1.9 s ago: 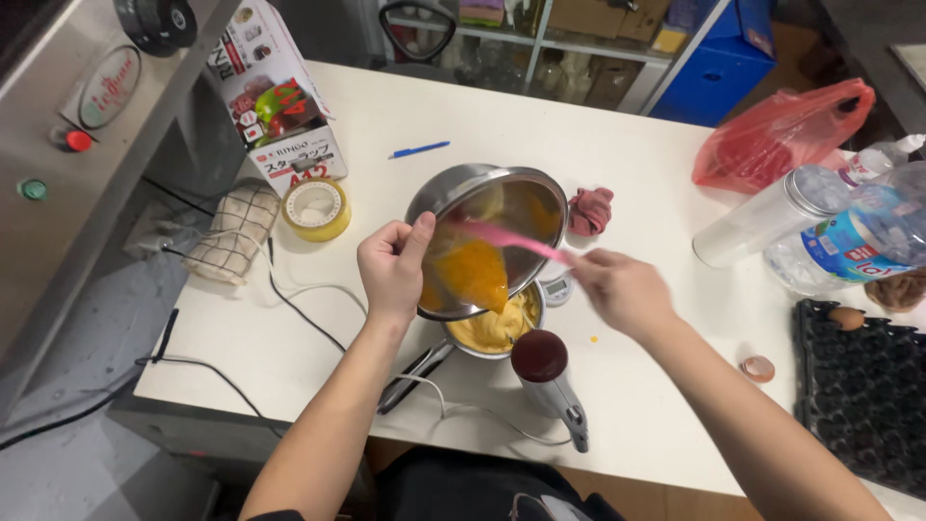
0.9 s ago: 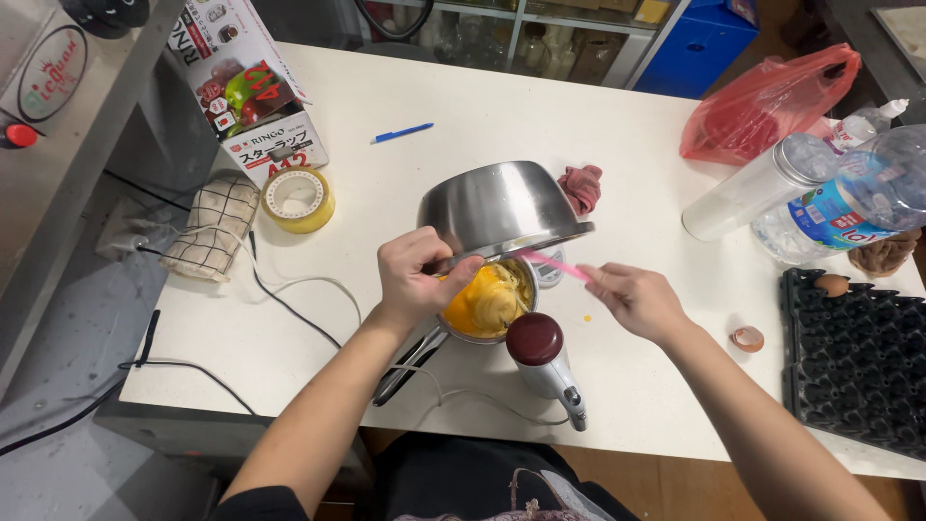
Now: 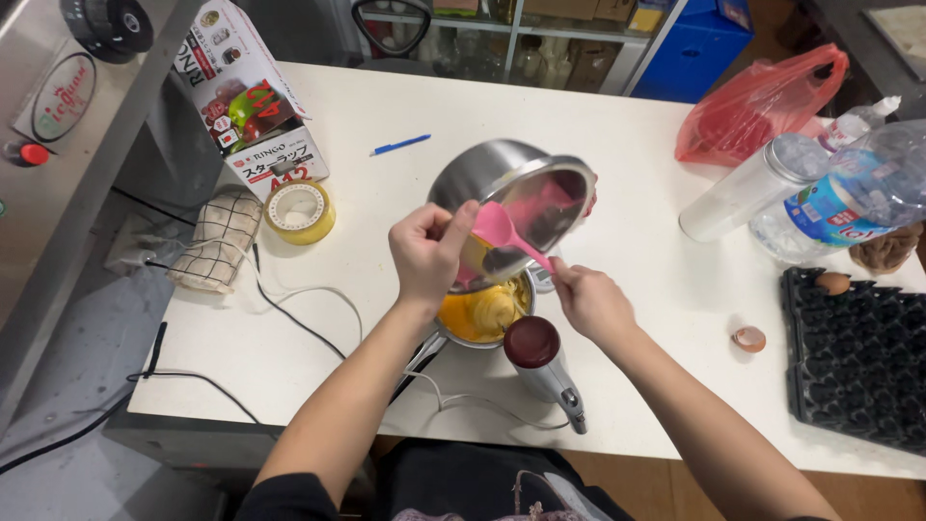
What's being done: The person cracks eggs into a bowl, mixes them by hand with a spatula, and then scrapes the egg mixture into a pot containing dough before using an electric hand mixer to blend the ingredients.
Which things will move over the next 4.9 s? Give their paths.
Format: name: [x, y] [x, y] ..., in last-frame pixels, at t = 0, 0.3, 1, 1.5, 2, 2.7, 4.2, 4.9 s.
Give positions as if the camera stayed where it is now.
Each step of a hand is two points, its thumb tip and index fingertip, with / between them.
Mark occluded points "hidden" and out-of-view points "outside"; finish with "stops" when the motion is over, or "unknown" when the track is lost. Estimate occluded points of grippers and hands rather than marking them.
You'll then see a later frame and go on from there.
stainless steel mixing bowl: [509, 210] [509, 191] [504, 211] [511, 226] [500, 217] [518, 215] [531, 197] [493, 184]
pink spatula: [527, 249] [522, 267] [548, 263] [502, 246] [524, 247] [525, 251] [543, 267] [559, 294]
left hand: [471, 207]/[451, 244] [465, 209]/[436, 238] [467, 232]/[432, 254] [441, 197]/[432, 240] [437, 194]/[424, 235] [471, 200]/[456, 242] [484, 216]/[456, 246] [438, 204]/[420, 239]
right hand: [558, 273]/[556, 273] [557, 291]/[546, 276] [582, 305]/[573, 281] [537, 274]/[527, 249] [561, 276]/[545, 253] [559, 287]/[549, 267] [575, 293]/[568, 275] [597, 331]/[584, 307]

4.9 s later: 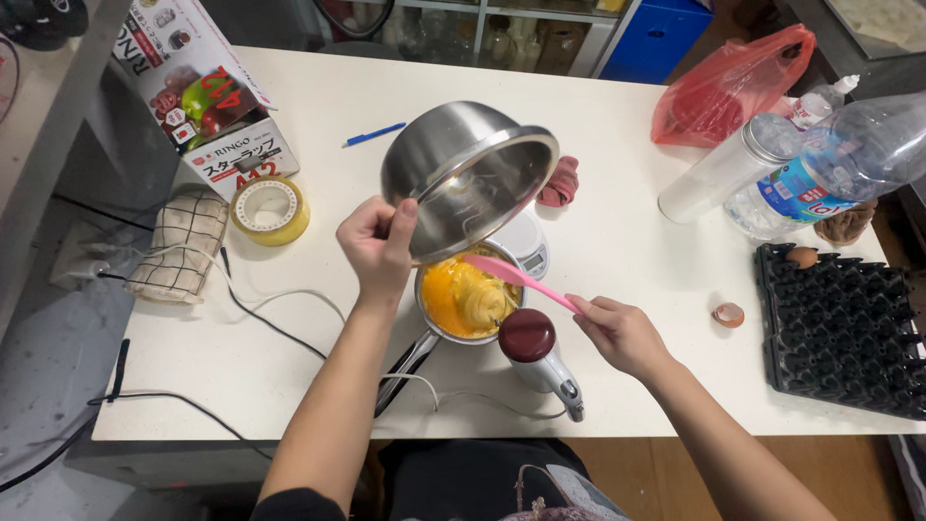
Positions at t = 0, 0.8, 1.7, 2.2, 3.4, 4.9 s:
stainless steel mixing bowl: [467, 179] [496, 179] [520, 195] [510, 176] [483, 203] [513, 195]
pink spatula: [538, 287] [527, 285] [524, 261] [537, 283] [521, 216] [534, 239]
left hand: [411, 203]/[394, 240] [479, 221]/[441, 246] [495, 194]/[463, 227] [483, 194]/[445, 224] [424, 190]/[420, 232] [439, 188]/[433, 230]
right hand: [578, 322]/[564, 298] [559, 305]/[548, 285] [551, 291]/[540, 266] [575, 314]/[559, 291] [530, 253]/[516, 214] [583, 282]/[555, 244]

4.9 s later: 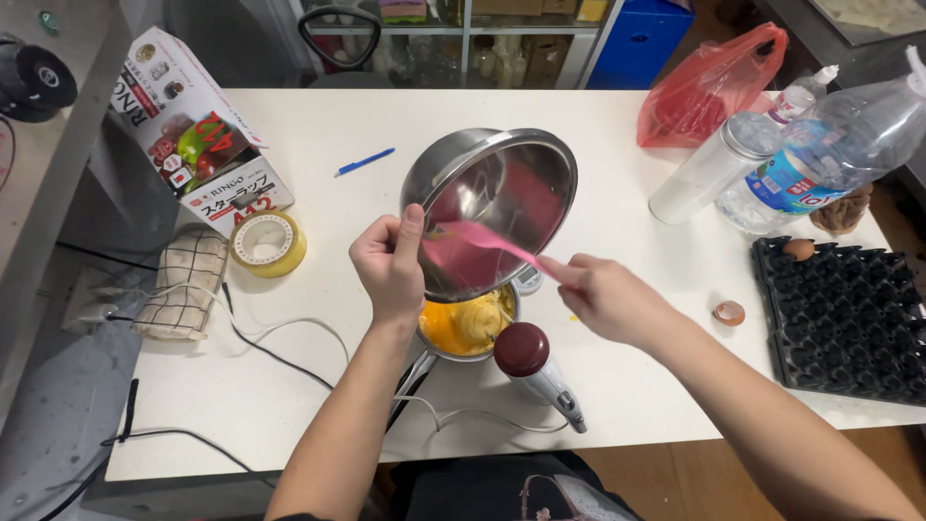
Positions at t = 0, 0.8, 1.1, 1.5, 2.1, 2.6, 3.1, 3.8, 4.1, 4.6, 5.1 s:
stainless steel mixing bowl: [489, 213] [509, 205] [519, 205] [517, 187] [474, 202] [453, 216] [613, 274] [642, 298] stops
pink spatula: [518, 253] [544, 249] [514, 283] [529, 301] [531, 307] [525, 292] [678, 320] [670, 313] stops
white and maroon electric hand mixer: [537, 375] [537, 375] [537, 375] [537, 375] [537, 375] [537, 375] [537, 375] [537, 375] [537, 375] [435, 358] [383, 299]
steel saucepan of yellow dough: [467, 318] [467, 318] [467, 318] [467, 318] [467, 318] [467, 318] [467, 318] [467, 318] [467, 318] [467, 318] [429, 302]
left hand: [415, 212]/[414, 253] [453, 218]/[440, 257] [442, 210]/[438, 251] [443, 206]/[425, 241] [411, 225]/[395, 261] [409, 237]/[399, 272] [523, 281]/[549, 275] [595, 366]/[579, 359] [528, 454]/[487, 441] [391, 388]/[428, 408] [358, 302]/[370, 332]
right hand: [569, 292]/[537, 256] [573, 288]/[563, 260] [540, 316]/[524, 290] [568, 331]/[546, 305] [569, 344]/[548, 315] [560, 334]/[541, 303] [720, 344]/[703, 330] [779, 304]/[770, 293] [672, 369]/[663, 366] [567, 378]/[559, 374] [489, 321]/[484, 324]

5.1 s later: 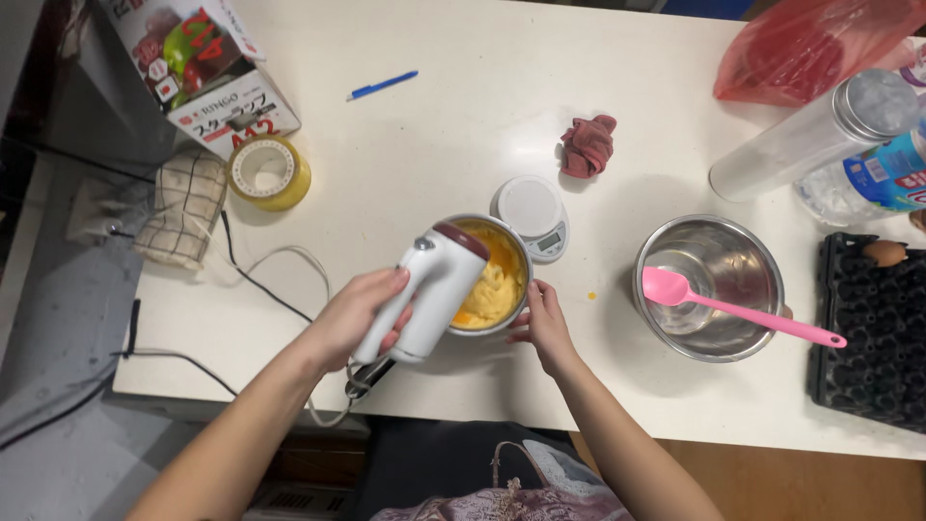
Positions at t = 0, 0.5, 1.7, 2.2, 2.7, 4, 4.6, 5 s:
white and maroon electric hand mixer: [428, 292] [431, 272] [457, 273] [453, 245] [457, 252] [454, 251] [465, 251] [438, 243]
left hand: [399, 265]/[409, 297] [400, 286]/[397, 323] [422, 279]/[420, 315] [423, 234]/[408, 271] [432, 262]/[415, 296] [425, 258]/[403, 296] [437, 257]/[427, 296] [422, 252]/[399, 271]
right hand: [532, 284]/[524, 283] [524, 279]/[518, 282] stops

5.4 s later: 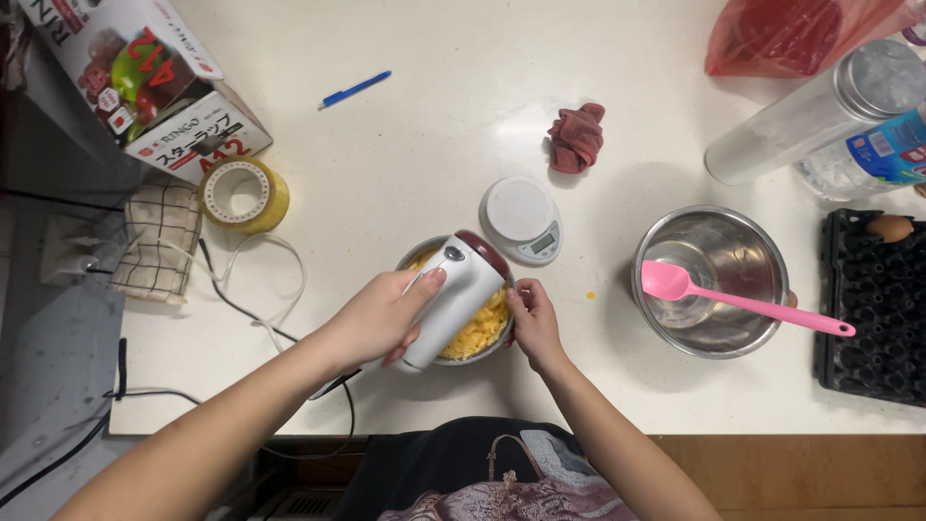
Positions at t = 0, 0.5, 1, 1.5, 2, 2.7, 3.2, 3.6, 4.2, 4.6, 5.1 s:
white and maroon electric hand mixer: [449, 297] [467, 335] [529, 327] [534, 349] [515, 321] [542, 344] [521, 359] [563, 325] [528, 367] [549, 323] [556, 362]
steel saucepan of yellow dough: [454, 300] [447, 297] [447, 297] [467, 302] stops
left hand: [440, 271]/[436, 316] [453, 331]/[470, 345] [541, 422]/[545, 374] [409, 351]/[395, 357] [425, 375]/[405, 359] stops
right hand: [509, 290]/[508, 294] [526, 297]/[533, 293] [552, 351]/[546, 353] [568, 381]/[563, 386] [550, 339]/[556, 357] [575, 370]/[575, 369] [545, 406]/[555, 413] [598, 339]/[602, 349] [559, 416]/[566, 415] [580, 349]/[584, 355] [595, 406]/[582, 383]

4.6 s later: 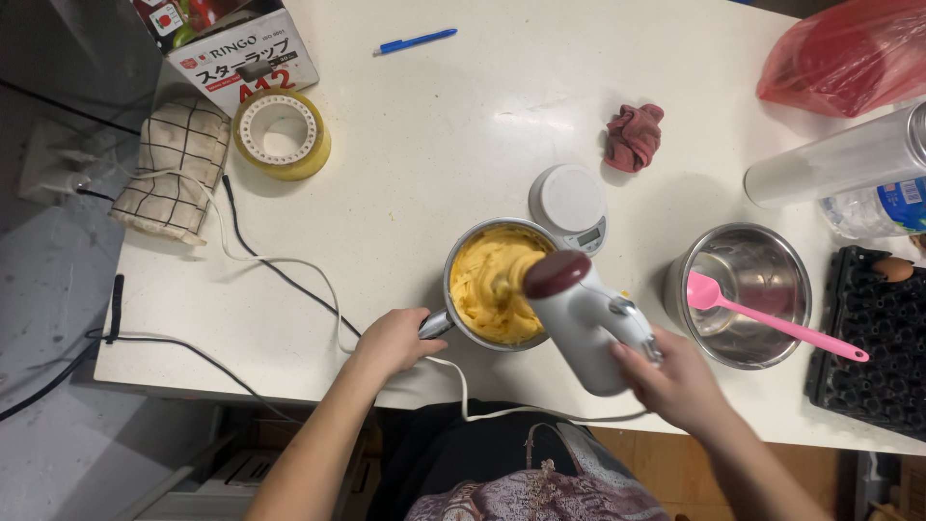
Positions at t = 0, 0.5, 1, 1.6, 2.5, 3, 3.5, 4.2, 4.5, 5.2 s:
white and maroon electric hand mixer: [586, 320] [587, 359] [546, 299] [595, 351] [590, 351] [532, 320] [541, 316] [564, 299] [547, 347] [612, 306]
right hand: [617, 350]/[616, 356] [625, 407]/[610, 383] [568, 346]/[570, 343] [639, 391]/[626, 373] [628, 399]/[618, 385] [558, 381]/[558, 372] [567, 370]/[569, 367] [589, 344]/[589, 340] [582, 413]/[575, 401] [650, 341]/[651, 331]

